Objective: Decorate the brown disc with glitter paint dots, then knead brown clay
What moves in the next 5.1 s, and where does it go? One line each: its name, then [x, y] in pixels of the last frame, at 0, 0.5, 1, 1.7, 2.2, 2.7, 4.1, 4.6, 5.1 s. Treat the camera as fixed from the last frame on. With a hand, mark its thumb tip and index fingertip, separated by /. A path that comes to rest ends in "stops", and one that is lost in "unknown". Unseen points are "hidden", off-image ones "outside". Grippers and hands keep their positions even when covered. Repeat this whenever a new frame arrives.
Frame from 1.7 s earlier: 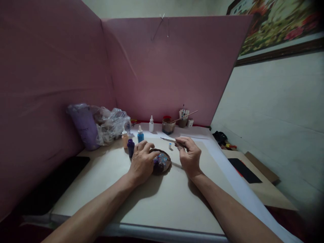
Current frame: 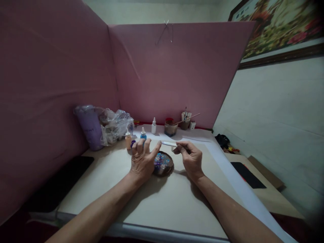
white paint marker: [172, 144] [175, 144] [176, 145] [175, 145] [175, 145] [175, 145] [174, 145] [174, 145] [178, 141]
left hand: [152, 153]/[161, 142] [151, 157]/[159, 146] [151, 158]/[158, 151] [160, 159]/[166, 162] [158, 159]/[165, 159] [159, 160]/[166, 162] [139, 144]/[132, 134] stops
right hand: [178, 145]/[177, 144] [181, 141]/[180, 143] [182, 141]/[180, 144] [181, 142]/[179, 145] [181, 142]/[178, 145] [181, 142]/[179, 145] [181, 142]/[179, 144] [180, 143]/[178, 144] [183, 141]/[183, 140]

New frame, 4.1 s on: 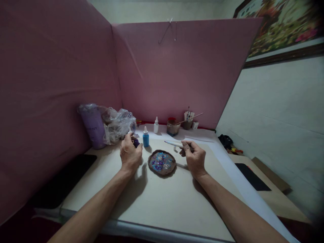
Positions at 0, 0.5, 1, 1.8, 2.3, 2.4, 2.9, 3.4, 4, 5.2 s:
white paint marker: [177, 144] [177, 144] [181, 141] [186, 141] [183, 141] [183, 141] [184, 141] [181, 142] [177, 143] [177, 141]
left hand: [141, 143]/[134, 133] [139, 142]/[135, 134] [141, 143]/[136, 134] [142, 145]/[137, 134] [143, 139]/[137, 133] [142, 140]/[137, 133] [153, 150]/[152, 148] [153, 152]/[155, 154] [154, 151]/[152, 158] [153, 149]/[153, 156]
right hand: [184, 142]/[181, 144] [183, 143]/[181, 144] [186, 141]/[185, 139] [190, 137]/[193, 135] [189, 139]/[191, 135] [188, 140]/[191, 135] [186, 140]/[191, 139] [183, 142]/[186, 142] [180, 143]/[179, 145] [182, 141]/[182, 144]

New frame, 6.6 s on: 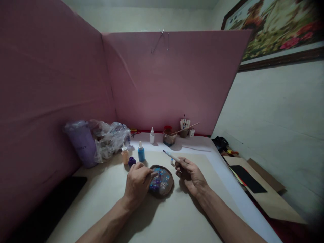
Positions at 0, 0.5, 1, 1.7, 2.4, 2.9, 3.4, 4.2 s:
white paint marker: [174, 158] [175, 156] [152, 153] [159, 160] [160, 164] [162, 165] [164, 167] [173, 162]
small white marker cap: [172, 161] [172, 161] [172, 161] [172, 158] [176, 162] [173, 162] [174, 165] [183, 158]
left hand: [154, 171]/[153, 175] [152, 168]/[155, 165] [159, 157]/[159, 156] [160, 163]/[162, 163] [157, 167]/[162, 166] [159, 167]/[162, 165] [161, 170]/[165, 167] [160, 169]/[164, 160]
right hand: [179, 160]/[178, 160] [178, 163]/[178, 159] [186, 155]/[183, 155] [176, 158]/[172, 157] [179, 163]/[177, 160] [177, 164]/[173, 161] [176, 165]/[172, 163] [184, 157]/[182, 156]

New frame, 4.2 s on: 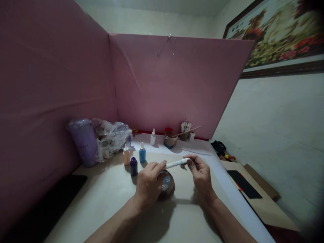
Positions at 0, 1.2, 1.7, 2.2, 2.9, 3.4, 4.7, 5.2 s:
purple glitter paint bottle: [134, 167] [134, 167] [134, 167] [134, 167] [133, 166] [132, 165] [164, 170] [166, 174]
translucent nozzle cap: [182, 163] [182, 163] [182, 163] [182, 163] [183, 162] [184, 159] [176, 168] [177, 171]
left hand: [162, 171]/[166, 162] [161, 175]/[165, 160] [162, 172]/[164, 159] [158, 167]/[161, 169] [145, 158]/[146, 161] [138, 169]/[134, 160] [165, 176]/[169, 166] [166, 180]/[170, 170]
right hand: [186, 159]/[184, 158] [203, 125]/[203, 126] unknown

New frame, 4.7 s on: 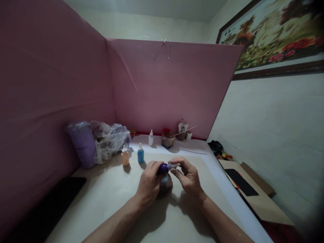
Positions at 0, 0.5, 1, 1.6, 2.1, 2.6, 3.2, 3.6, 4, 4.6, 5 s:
purple glitter paint bottle: [162, 169] [163, 173] [164, 172] [165, 173] [164, 172] [166, 147] [143, 142] stops
translucent nozzle cap: [173, 166] [174, 168] [174, 168] [173, 169] [173, 168] [172, 139] [153, 135] [144, 133] stops
left hand: [162, 175]/[166, 165] [163, 178]/[167, 169] [163, 178]/[167, 168] [162, 179]/[167, 169] [165, 178]/[167, 168] [158, 175]/[162, 164] [157, 172]/[160, 162] [153, 168]/[156, 162] [144, 160]/[146, 162] [147, 169]/[146, 172] [148, 170]/[147, 173]
right hand: [172, 169]/[172, 165] [170, 171]/[174, 170] [172, 171]/[173, 166] [169, 172]/[169, 169] [169, 168]/[170, 169] [168, 138]/[171, 143] [140, 134]/[144, 136] [150, 138]/[153, 139] [174, 164]/[174, 168] [172, 171]/[170, 175] [171, 170]/[171, 176]

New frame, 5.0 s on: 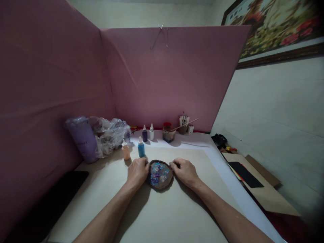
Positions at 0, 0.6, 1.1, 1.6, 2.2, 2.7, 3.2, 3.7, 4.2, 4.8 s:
left hand: [149, 163]/[148, 167] [146, 160]/[146, 163] [148, 161]/[147, 165] [147, 165]/[143, 172] [147, 166]/[143, 172] [146, 176]/[149, 179] [149, 181]/[151, 182] [142, 169]/[146, 168] [147, 167]/[146, 169] [147, 164]/[146, 169]

